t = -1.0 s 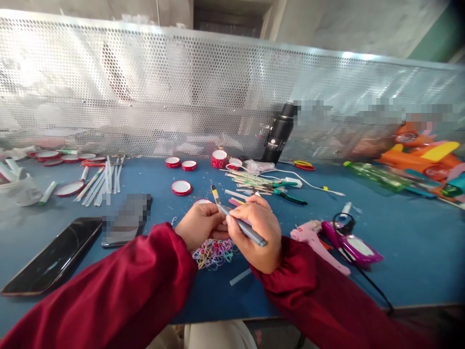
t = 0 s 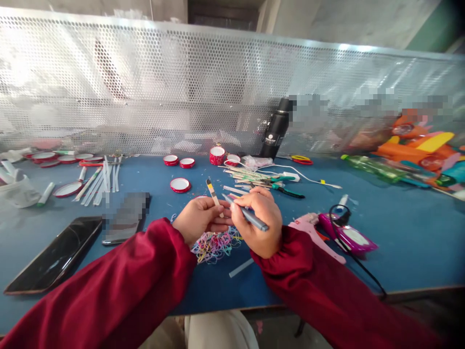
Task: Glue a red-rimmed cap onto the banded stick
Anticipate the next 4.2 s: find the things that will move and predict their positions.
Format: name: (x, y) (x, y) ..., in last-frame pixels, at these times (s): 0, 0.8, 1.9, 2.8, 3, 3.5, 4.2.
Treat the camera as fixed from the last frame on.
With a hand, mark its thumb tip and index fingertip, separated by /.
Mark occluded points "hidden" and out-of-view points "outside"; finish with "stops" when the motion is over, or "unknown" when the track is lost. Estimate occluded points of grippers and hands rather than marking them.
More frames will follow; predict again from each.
gray marker pen: (247, 214) (250, 196) (248, 219) (243, 219) stops
left hand: (231, 207)/(230, 208) (225, 206)/(227, 202) (228, 212)/(223, 210) (234, 219)/(223, 220) (233, 218)/(222, 219) (233, 217)/(222, 218) (231, 214)/(222, 216)
right hand: (234, 206)/(236, 207) (241, 188)/(243, 187) (236, 213)/(242, 220) (231, 213)/(234, 218) (231, 213)/(235, 218) (232, 214)/(235, 218) (235, 212)/(238, 217)

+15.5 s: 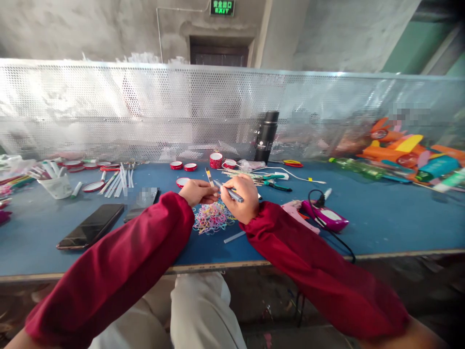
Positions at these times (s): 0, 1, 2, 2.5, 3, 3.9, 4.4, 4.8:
gray marker pen: (230, 192) (229, 194) (231, 186) (232, 186) (236, 182) (236, 184) (234, 183) (238, 182)
left hand: (223, 190)/(216, 192) (223, 189)/(216, 192) (223, 192)/(219, 194) (223, 197)/(221, 197) (226, 193)/(224, 195) (227, 196)/(221, 201) stops
right hand: (223, 190)/(225, 191) (221, 190)/(224, 192) (219, 188)/(223, 181) (219, 189)/(224, 179) (221, 187)/(227, 178) (220, 188)/(226, 179) (219, 188)/(225, 180) (230, 180)/(226, 174)

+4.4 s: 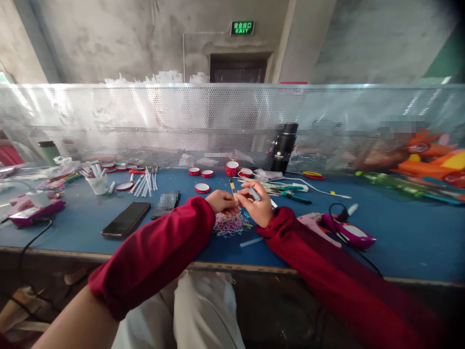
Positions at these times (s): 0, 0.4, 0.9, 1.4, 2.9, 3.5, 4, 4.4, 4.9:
right hand: (238, 195)/(243, 188) (248, 188)/(245, 183) (246, 194)/(247, 195) stops

